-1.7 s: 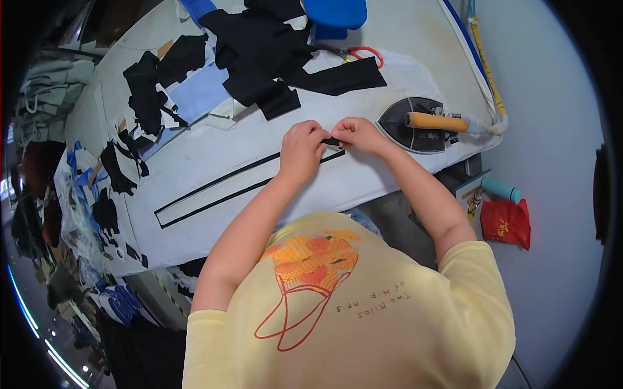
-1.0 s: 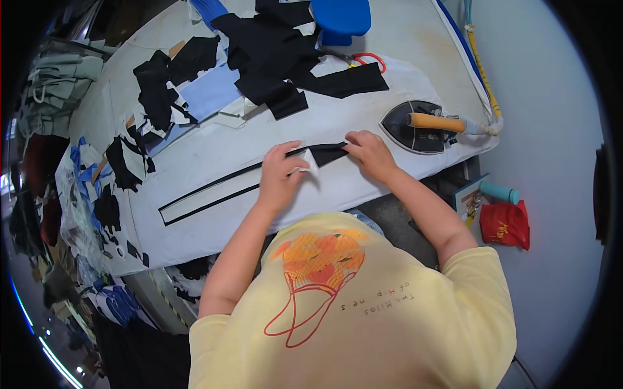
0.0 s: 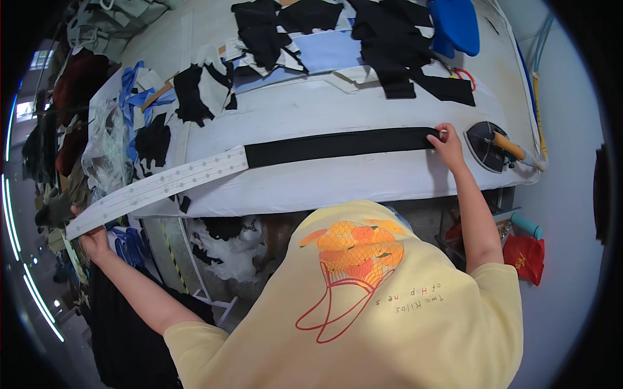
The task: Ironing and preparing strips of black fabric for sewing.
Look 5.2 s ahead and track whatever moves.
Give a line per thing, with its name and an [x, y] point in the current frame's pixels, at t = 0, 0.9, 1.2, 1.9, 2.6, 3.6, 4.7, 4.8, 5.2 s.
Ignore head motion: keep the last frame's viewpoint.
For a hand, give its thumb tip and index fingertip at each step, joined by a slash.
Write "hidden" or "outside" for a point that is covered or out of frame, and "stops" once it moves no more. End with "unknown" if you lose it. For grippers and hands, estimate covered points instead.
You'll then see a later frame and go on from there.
white paper pattern strip: [156, 187] [168, 121] [203, 129] stops
left hand: [73, 224]/[72, 208] [137, 84]/[133, 76] [269, 142]/[266, 120] [330, 166]/[339, 149] [361, 163]/[363, 156] [323, 155]/[329, 145] [298, 149]/[291, 142] [298, 152]/[291, 143] [209, 157]/[214, 148]
right hand: [430, 138]/[437, 130] [433, 138]/[440, 126] [435, 138]/[441, 125] [417, 150]/[417, 135] [389, 161]/[388, 153] [385, 146]/[389, 143] [385, 138]/[390, 137] stops

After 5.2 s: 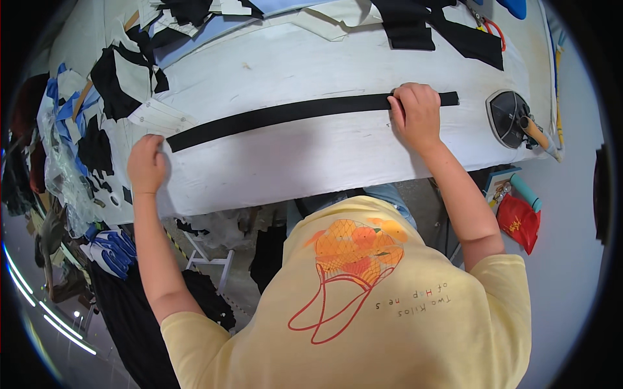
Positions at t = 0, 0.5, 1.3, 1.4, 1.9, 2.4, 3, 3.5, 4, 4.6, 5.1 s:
narrow black fabric strip: [310, 108] [340, 104] [327, 107] [327, 107] [326, 108] [325, 110] [375, 103] stops
left hand: [156, 151]/[160, 138] [326, 107]/[329, 96] [314, 104]/[306, 108] [314, 104]/[306, 109] [314, 104]/[304, 109] [365, 121]/[378, 106] [362, 117]/[385, 102] [362, 113]/[391, 98] [358, 112]/[389, 101] stops
right hand: [390, 98]/[396, 97] [392, 102]/[398, 99] [389, 95]/[402, 97] [388, 95]/[402, 96] [388, 96]/[402, 98] [389, 98]/[404, 99] [421, 100]/[430, 101] [429, 102]/[441, 101] [442, 101]/[451, 103] [445, 102]/[454, 104] [446, 113]/[445, 106]

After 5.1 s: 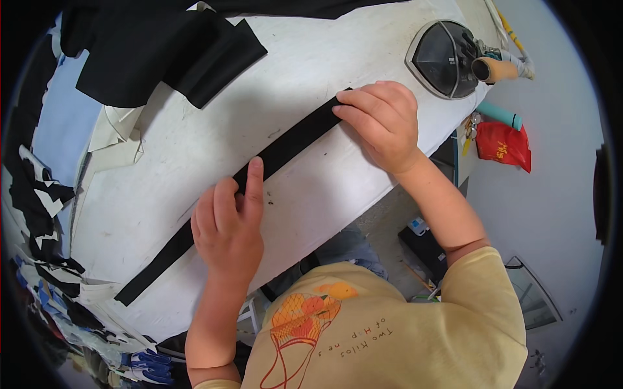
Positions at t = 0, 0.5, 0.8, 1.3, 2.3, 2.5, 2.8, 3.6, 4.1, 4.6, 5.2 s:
narrow black fabric strip: [242, 178] [234, 187] [230, 193] [225, 193] [201, 216] [201, 218] [194, 225] [181, 235] [180, 239] [168, 251] [159, 264]
steam iron with wooden handle: [450, 60] [450, 60] [450, 60] [393, 97] [309, 149] [311, 148] [314, 149] [229, 213] [231, 211] [199, 243] [187, 255]
left hand: [229, 200]/[253, 164] [301, 158]/[317, 123] [294, 154]/[309, 122] [289, 166]/[306, 133] [186, 230]/[174, 234] [173, 239]/[166, 245] [169, 241]/[164, 250] [170, 238]/[163, 250] [148, 265]/[145, 272] [151, 260]/[146, 270] [140, 276]/[136, 284]
right hand: [352, 118]/[345, 111] [349, 149]/[338, 112] [449, 85]/[463, 50] [423, 110]/[423, 96] [356, 160]/[341, 149] [358, 158]/[344, 147] [358, 161]/[362, 154] [268, 228]/[246, 222] [271, 226]/[251, 223] [234, 258]/[213, 261] [225, 278]/[196, 275]

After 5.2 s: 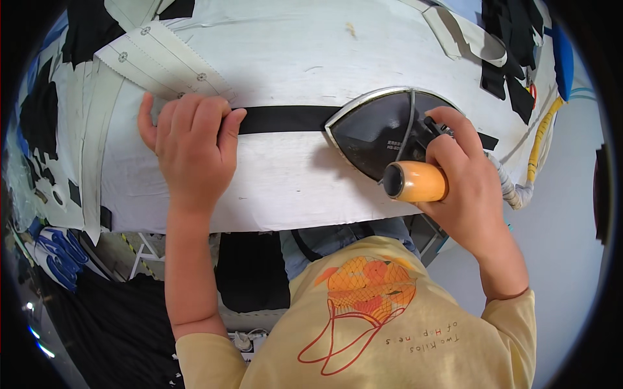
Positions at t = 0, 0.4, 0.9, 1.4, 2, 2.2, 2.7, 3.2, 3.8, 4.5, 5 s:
narrow black fabric strip: [310, 119] [264, 118] [256, 123] [259, 120] [241, 120] [204, 125] [189, 127] [315, 134] [315, 134] [315, 134] [431, 134]
white paper pattern strip: [109, 66] [109, 66] [89, 56] [113, 66] [113, 66] [113, 66] [113, 66] [113, 66] [48, 110] [71, 115] [71, 115]
steam iron with wooden handle: [401, 138] [364, 132] [367, 138] [373, 137] [361, 135] [323, 134] [311, 131] [276, 135] [212, 132] [462, 150] [508, 160]
left hand: [239, 110]/[224, 115] [243, 111]/[224, 111] [73, 54]/[61, 66] [210, 129]/[187, 121] [195, 121]/[176, 123] [192, 121]/[172, 124] [183, 123]/[169, 125] [171, 112]/[149, 105] unknown
right hand: [414, 183]/[434, 159] [373, 187]/[397, 165] [381, 190]/[395, 157] [385, 187]/[403, 156] [374, 190]/[387, 158] [325, 193]/[345, 164] [285, 214]/[324, 160] [244, 215]/[266, 159] [175, 202]/[176, 152] [479, 176]/[494, 165] [523, 162]/[535, 161]

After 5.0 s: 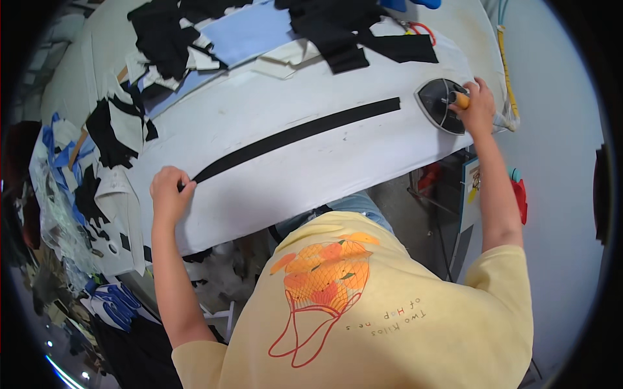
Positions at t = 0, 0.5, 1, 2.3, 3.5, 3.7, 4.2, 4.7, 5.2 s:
narrow black fabric strip: [290, 135] [300, 185] [249, 106] [217, 108] [243, 105] stops
wide black fabric strip: [394, 47] [394, 47] [394, 47] [360, 9] [273, 113] [263, 141] [281, 153] [277, 141] [278, 138]
left hand: [191, 186]/[182, 184] [164, 274]/[157, 268] [134, 166]/[131, 152] [315, 70]/[322, 60] [71, 143]/[78, 127] [82, 184]/[88, 169] [154, 210]/[158, 196] [161, 199]/[162, 185] [152, 203]/[148, 190]
right hand: [456, 97]/[464, 87] [368, 108]/[350, 108] [355, 72]/[357, 71] [374, 35]/[374, 29] [414, 124]/[409, 114] [409, 129]/[405, 118] [394, 108]/[395, 114] [395, 92]/[398, 98] [393, 91]/[395, 91]

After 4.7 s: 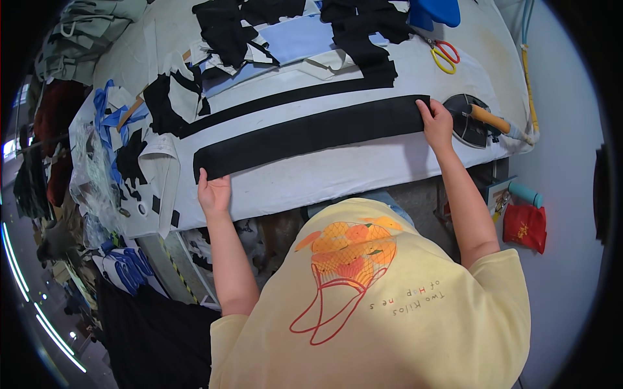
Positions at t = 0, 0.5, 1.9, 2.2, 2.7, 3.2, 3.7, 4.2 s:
left hand: [200, 170]/[204, 158] [191, 173]/[189, 162] [256, 164]/[244, 144] [254, 163]/[243, 142] [306, 155]/[303, 130] [286, 172]/[286, 150] [208, 84]/[204, 74] [227, 21]/[226, 16]
right hand: [418, 101]/[422, 107] [417, 100]/[420, 102] [367, 136]/[370, 113] [399, 130]/[411, 105] [483, 121]/[485, 108] [398, 119]/[403, 115] [466, 194]/[462, 199] [412, 240]/[411, 244]

